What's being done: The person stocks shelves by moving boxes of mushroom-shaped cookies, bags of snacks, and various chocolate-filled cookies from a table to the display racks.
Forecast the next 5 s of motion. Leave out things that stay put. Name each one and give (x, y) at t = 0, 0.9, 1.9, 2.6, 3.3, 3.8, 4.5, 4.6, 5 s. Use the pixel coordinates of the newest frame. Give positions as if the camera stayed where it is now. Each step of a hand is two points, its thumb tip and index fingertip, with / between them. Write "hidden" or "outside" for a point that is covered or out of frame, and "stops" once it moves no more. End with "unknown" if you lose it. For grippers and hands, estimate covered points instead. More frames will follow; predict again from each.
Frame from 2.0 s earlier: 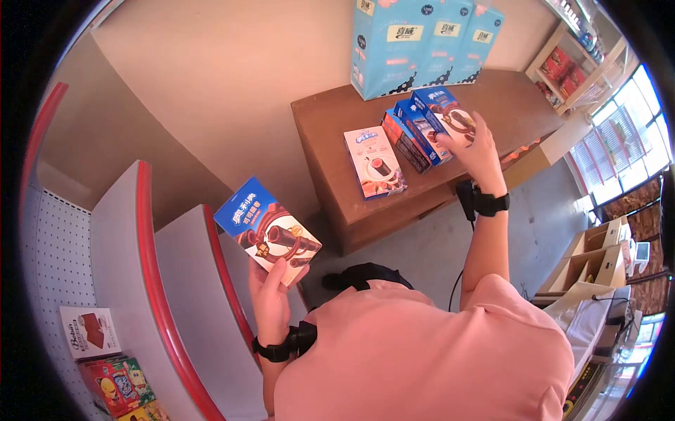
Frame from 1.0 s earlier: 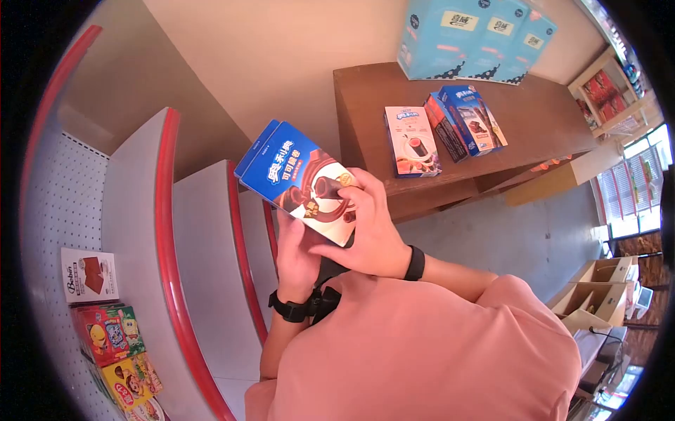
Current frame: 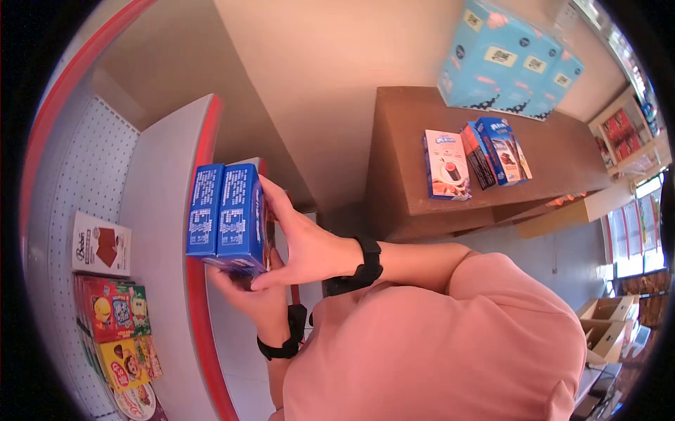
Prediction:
blue and cream Oreo cocoa roll box: (206, 213) hidden hidden hidden hidden hidden (252, 190) (250, 184) (209, 225)
blue and cream Oreo cocoa roll box: (243, 218) (280, 189) (275, 203) (274, 203) (278, 201) (277, 201) (283, 205) (282, 207) (236, 227)
blue Oreo chocolate wafer stick box: (505, 152) (495, 142) (496, 133) (519, 137) (514, 143) stops
light blue and black Lilz wafer roll box: (477, 156) (477, 156) (477, 156) (477, 156) (468, 141) (527, 119) (459, 134) (435, 137) (435, 137)
left hand: (274, 250)/(221, 244) (286, 215)/(277, 194) (277, 226)/(271, 209) (274, 225)/(272, 209) (274, 219)/(274, 205) (270, 219)/(271, 208) (287, 226)/(274, 207) (295, 233)/(273, 211) (256, 265)/(225, 241)
right hand: (258, 293)/(254, 171) (486, 161)/(515, 142) (486, 153)/(515, 139) (507, 161)/(538, 144) (462, 166)/(490, 140) (519, 135)/(548, 130) (450, 133)/(474, 117) (405, 131)/(430, 105) (253, 256)/(230, 209)

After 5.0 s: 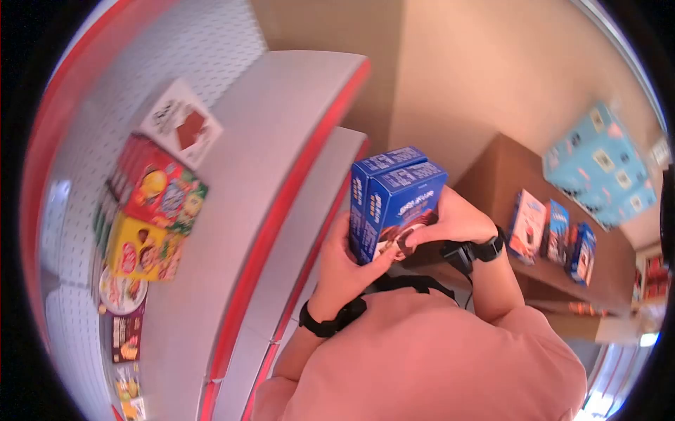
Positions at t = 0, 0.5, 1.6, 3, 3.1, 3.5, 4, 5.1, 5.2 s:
blue and cream Oreo cocoa roll box: (367, 192) (241, 65) hidden hidden hidden hidden hidden hidden hidden
blue and cream Oreo cocoa roll box: (405, 210) (271, 68) (208, 85) stops
blue Oreo chocolate wafer stick box: (582, 254) (582, 254) hidden (561, 162) (504, 141) (339, 171) (266, 148) (214, 156) (199, 174)
light blue and black Lilz wafer roll box: hidden hidden hidden (542, 148) (469, 134) (293, 147) (227, 125) (181, 196) (159, 192)
left hand: (392, 250)/(369, 213) (264, 284)/(218, 257) (250, 286)/(232, 268) (363, 220)/(364, 204) (376, 217)/(376, 196) (353, 200)/(319, 175) (301, 201)/(232, 165) (225, 223)/(179, 196) (229, 220)/(182, 196)
right hand: (409, 243)/(394, 189) (282, 83)/(269, 57) (351, 40)/(336, 10) (542, 188)/(578, 171) (489, 183)/(529, 141) (358, 220)/(382, 143) (276, 211)/(267, 99) (208, 193)/(219, 112) (206, 217)/(211, 129)

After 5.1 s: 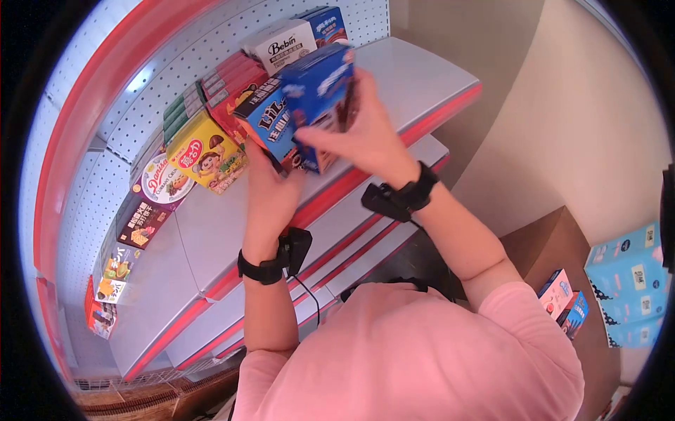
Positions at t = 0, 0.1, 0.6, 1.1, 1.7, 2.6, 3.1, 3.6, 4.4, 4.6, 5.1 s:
blue Oreo chocolate wafer stick box: (322, 103) (301, 112) (301, 119) (307, 113) (306, 129) (303, 112) stops
light blue and black Lilz wafer roll box: (270, 124) (252, 111) (256, 101) (265, 87) (258, 103) (251, 124) (306, 201) (402, 144) (366, 21) (351, 23) (340, 27)
light blue and black Lilz wafer roll box: (574, 315) (574, 315) (574, 315) (574, 315) (574, 315) (596, 252) (454, 201) (449, 151) (389, 21) (375, 24) (362, 28)
left hand: (301, 166)/(268, 123) (306, 165)/(271, 125) (316, 162)/(275, 128) (334, 156)/(278, 122) (318, 154)/(260, 123) (263, 166)/(238, 137) (291, 273)/(258, 229) (409, 199)/(397, 157) (341, 211)/(341, 188) (300, 219)/(298, 199) (303, 180)/(264, 146)
right hand: (301, 132)/(338, 68) (290, 152)/(326, 79) (316, 153)/(324, 87) (333, 147)/(325, 115) (585, 296)/(603, 296) (589, 259)/(619, 261) (405, 290)/(456, 156) (431, 186)/(464, 120) (387, 21)/(383, 16) (375, 25)/(370, 18) (370, 40)/(365, 30)

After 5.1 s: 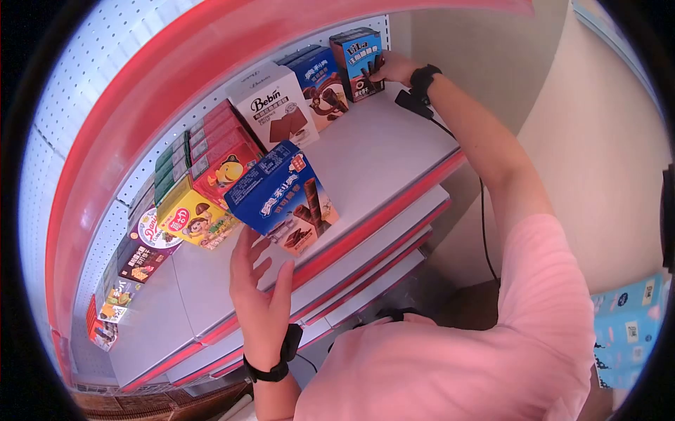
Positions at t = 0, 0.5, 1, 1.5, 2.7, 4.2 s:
blue and cream Oreo cocoa roll box: (321, 87) (321, 88) (373, 95) (317, 118) (276, 138) (226, 194)
blue Oreo chocolate wafer stick box: (283, 198) (282, 199) (292, 198) (332, 175) (335, 202) (287, 231)
pink Oreo wafer roll box: hidden hidden hidden hidden (524, 368) (333, 81)
left hand: (286, 264)/(247, 227) (291, 251)/(250, 218) (295, 237)/(272, 210) (331, 202)/(295, 170) (352, 222)/(292, 183) (307, 256)/(259, 231)
right hand: (371, 79)/(367, 67) (330, 77)/(309, 53) (384, 72)/(369, 52) (344, 115)/(330, 100) (525, 353)/(551, 338) (354, 79)/(347, 40)

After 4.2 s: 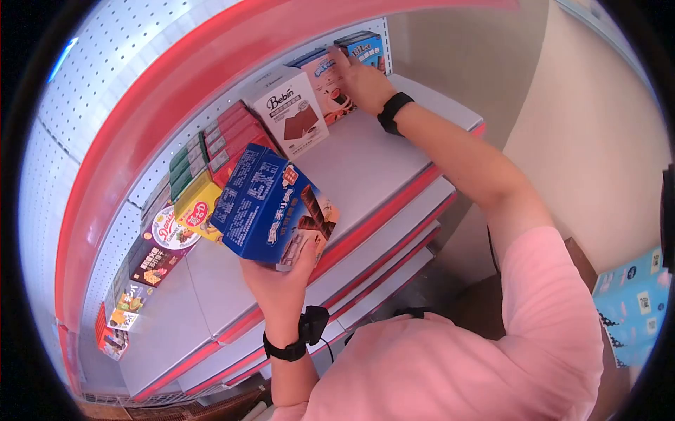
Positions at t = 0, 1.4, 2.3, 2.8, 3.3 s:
blue Oreo chocolate wafer stick box: (290, 214) (399, 56) (387, 57) (381, 59) (381, 59)
left hand: (309, 240)/(266, 220) (261, 252)/(244, 240) (258, 251)/(237, 238) (254, 253)/(234, 241) (275, 234)/(250, 207)
right hand: (347, 85)/(337, 50) (405, 64)/(400, 54) (390, 70)/(386, 62) (385, 64)/(396, 57) (286, 203)/(274, 193)

